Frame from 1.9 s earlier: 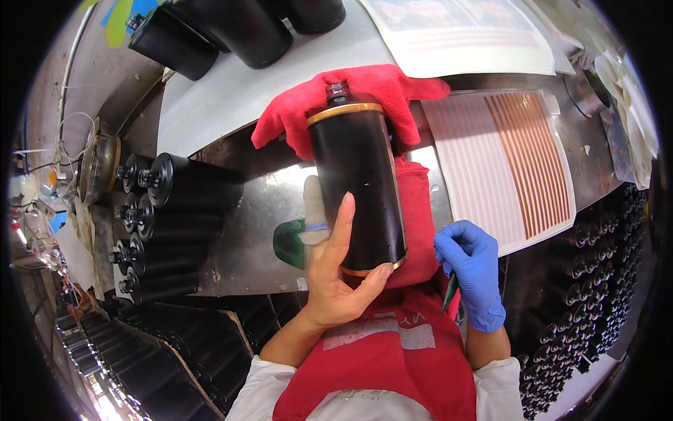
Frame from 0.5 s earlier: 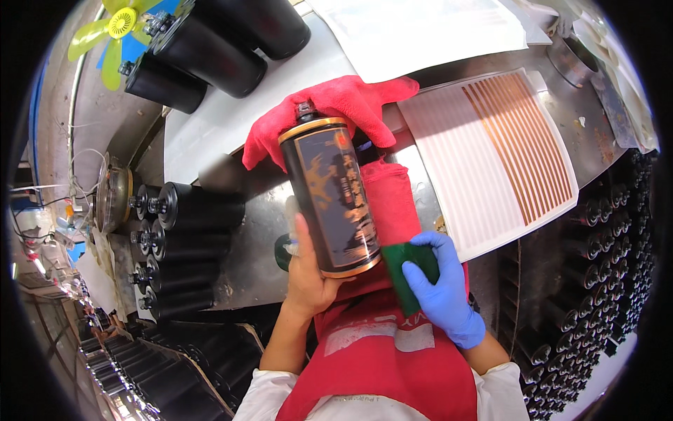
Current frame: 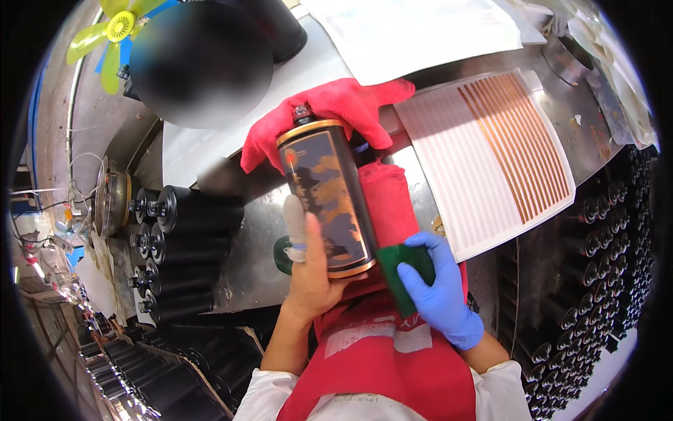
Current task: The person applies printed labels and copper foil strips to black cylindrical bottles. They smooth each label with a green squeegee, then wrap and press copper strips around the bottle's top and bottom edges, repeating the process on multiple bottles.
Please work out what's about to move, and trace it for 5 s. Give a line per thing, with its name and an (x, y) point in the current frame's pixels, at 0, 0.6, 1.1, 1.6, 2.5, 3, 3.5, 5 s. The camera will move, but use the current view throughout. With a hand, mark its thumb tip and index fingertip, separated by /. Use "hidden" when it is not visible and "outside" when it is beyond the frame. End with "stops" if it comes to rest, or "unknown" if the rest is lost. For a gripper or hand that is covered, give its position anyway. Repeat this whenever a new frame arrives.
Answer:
black bottle with label and copper bands: (327, 196) (324, 198) (326, 197) (333, 199) (550, 316) (541, 324) hidden hidden
black cylindrical bottle: hidden hidden hidden hidden hidden hidden (177, 234) (333, 197)
green squeegee: (405, 274) (402, 273) (402, 270) (334, 131) (550, 343) (534, 334) (556, 322) (455, 53)
glossy white cover sheet: (412, 34) (412, 34) (412, 34) (412, 34) (412, 34) (412, 34) (412, 34) outside
left hand: (347, 264)/(306, 216) (342, 261)/(305, 216) (359, 263)/(303, 211) (339, 273)/(293, 218) (175, 179)/(146, 177) (160, 191)/(148, 197) (114, 243)/(114, 241) (364, 46)/(351, 66)
right hand: (401, 270)/(409, 243) (400, 268)/(409, 240) (398, 266)/(406, 241) (309, 101)/(311, 92) (565, 324)/(563, 328) (551, 328)/(547, 334) (574, 299)/(573, 301) (406, 32)/(409, 44)

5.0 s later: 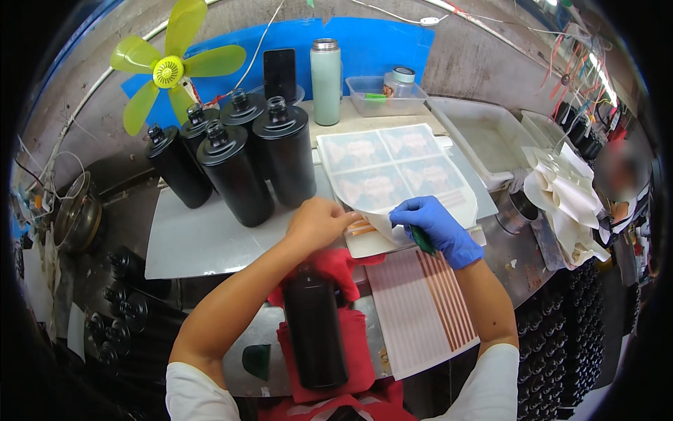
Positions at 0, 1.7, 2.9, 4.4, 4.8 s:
green squeegee: (423, 239) (367, 153) (535, 234) (433, 164) (442, 396)
glossy white cover sheet: (391, 174) (408, 156) (466, 221) hidden hidden
printed dark and copper label: hidden hidden (428, 144) (401, 135) (349, 350)
left hand: (358, 216)/(342, 227) (348, 232)/(344, 221) (276, 287)/(276, 276) (318, 345)/(289, 305) (267, 355)/(276, 317)
right hand: (394, 219)/(392, 224) (360, 118)/(359, 115) (538, 188)/(530, 196) (420, 122)/(423, 116) (394, 358)/(385, 334)

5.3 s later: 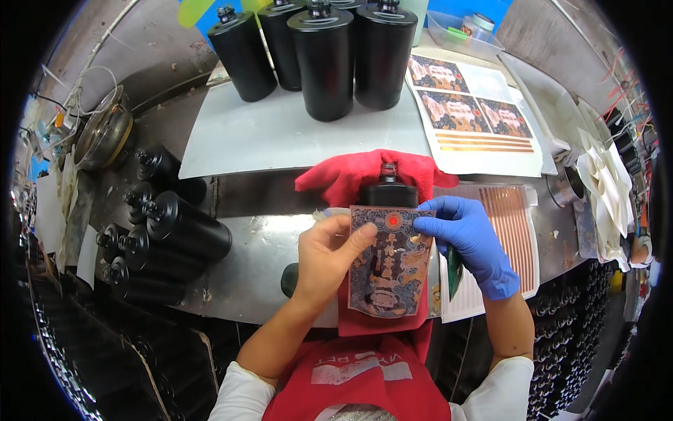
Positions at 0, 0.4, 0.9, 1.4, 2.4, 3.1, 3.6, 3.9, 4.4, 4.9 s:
green squeegee: (453, 270) (447, 254) (448, 249) (418, 322) (425, 242) (426, 287) (427, 324) (440, 327) (418, 338) (418, 313)
printed dark and copper label: (389, 262) (389, 252) (389, 250) (391, 247) (395, 247) (395, 245) (390, 250) stops
left hand: (368, 230)/(369, 223) (361, 207)/(361, 210) (349, 207)/(342, 191) (389, 259)/(378, 206) (396, 270)/(398, 225) (406, 274)/(407, 221) (372, 254)/(369, 204) (378, 255)/(368, 206) (377, 259)/(357, 207) (385, 263)/(355, 204)
right hand: (417, 224)/(416, 216) (415, 206)/(416, 208) (428, 205)/(428, 194) (404, 287)/(424, 231) (437, 181)/(433, 182) (423, 230)/(419, 234) (415, 275)/(421, 245) (412, 286)/(414, 244) (398, 299)/(428, 236) (398, 265)/(424, 209)

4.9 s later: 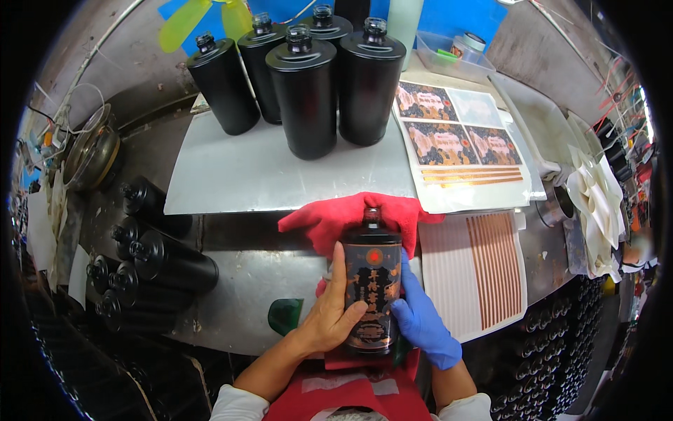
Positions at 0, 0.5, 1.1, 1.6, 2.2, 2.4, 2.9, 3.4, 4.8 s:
green squeegee: (401, 352) (399, 366) (441, 311) (356, 309) (410, 277) (415, 281) (410, 293) (408, 309) (385, 358)
green squeegee: (285, 316) (285, 316) (285, 316) (284, 319) (335, 271) (323, 278) (327, 295) (335, 312) (285, 312)
left hand: (368, 306)/(338, 248) (376, 315)/(347, 250) (363, 339)/(329, 265) (291, 321)/(275, 306) (332, 252)/(324, 243) (322, 261)/(316, 252) (325, 282)/(318, 273) (338, 298)/(328, 287) (361, 339)/(333, 287)
right hand: (380, 308)/(407, 249) (376, 324)/(403, 263) (439, 317)/(441, 292) (384, 318)/(366, 315) (414, 262)/(419, 246) (422, 267)/(425, 253) (411, 281)/(415, 265) (409, 302)/(423, 280) (392, 354)/(396, 347)

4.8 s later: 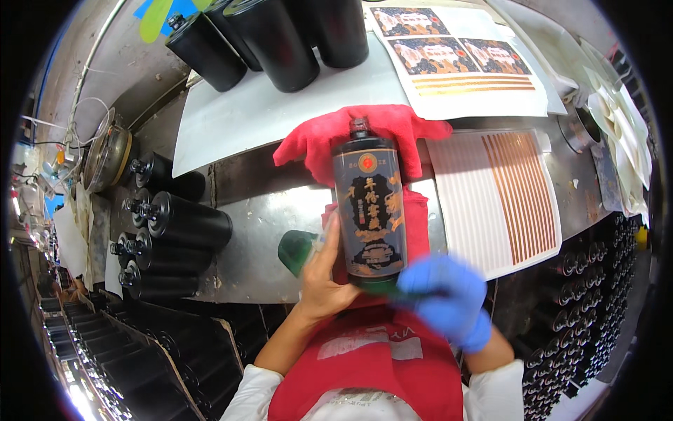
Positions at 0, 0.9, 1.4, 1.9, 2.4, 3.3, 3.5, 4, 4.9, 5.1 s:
green squeegee: (391, 289) (371, 247) (384, 286) (532, 185) (495, 292) (537, 305) (549, 324) (555, 218) (521, 189) (520, 190)
printed dark and copper label: (371, 213) (389, 206) (394, 205) (384, 212) (379, 212) (395, 211) stops
copper foil strip: hidden hidden hidden hidden (499, 204) (509, 239) (465, 285) (438, 190) (427, 160) (428, 160)
left hand: (374, 273)/(337, 213) (383, 280)/(332, 236) (385, 282)/(327, 244) (397, 291)/(347, 208) (389, 284)/(343, 208) (382, 287)/(346, 218) (426, 258)/(437, 208) (342, 202)/(346, 203) (349, 160)/(342, 157) (349, 159)/(340, 156)
right hand: (401, 285)/(402, 274) (396, 248)/(393, 230) (391, 288)/(385, 267) (542, 155)/(537, 160) (512, 256)/(514, 258) (540, 250)/(522, 261) (514, 288)/(513, 278) (524, 166)/(524, 169) (497, 142)/(497, 151) (497, 143)/(497, 152)

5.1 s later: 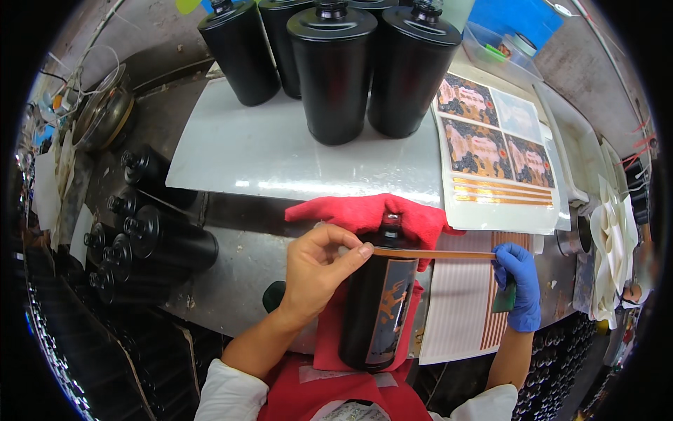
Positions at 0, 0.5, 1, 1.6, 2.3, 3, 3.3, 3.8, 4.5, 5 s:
green squeegee: (505, 299) (510, 310) (499, 296) (501, 299) (503, 304) (476, 302) (494, 310) (485, 303) (464, 297) (445, 306)
printed dark and copper label: (392, 309) (392, 309) (392, 309) (392, 309) (386, 287) (358, 306) (366, 291) (364, 289) (349, 286) hidden
copper foil strip: (433, 255) (437, 259) (429, 255) (461, 225) (429, 242) (401, 254) (411, 254) (403, 252) (390, 253) (380, 253)
left hand: (366, 250)/(358, 246) (371, 245)/(353, 243) (366, 244)/(348, 242) (383, 225)/(373, 229) (388, 356)/(405, 325) (363, 376)/(333, 307) (379, 363)/(391, 335) (365, 353)/(378, 330) (371, 349)/(392, 334) (386, 367)/(393, 330)
right hand: (500, 252)/(496, 259) (510, 264)/(505, 267) (494, 252)/(491, 258) (506, 239)/(499, 245) (502, 251)/(496, 258) (462, 257)/(463, 263) (483, 257)/(485, 261) (471, 255)/(474, 262) (442, 251)/(442, 257) (418, 254)/(419, 256)

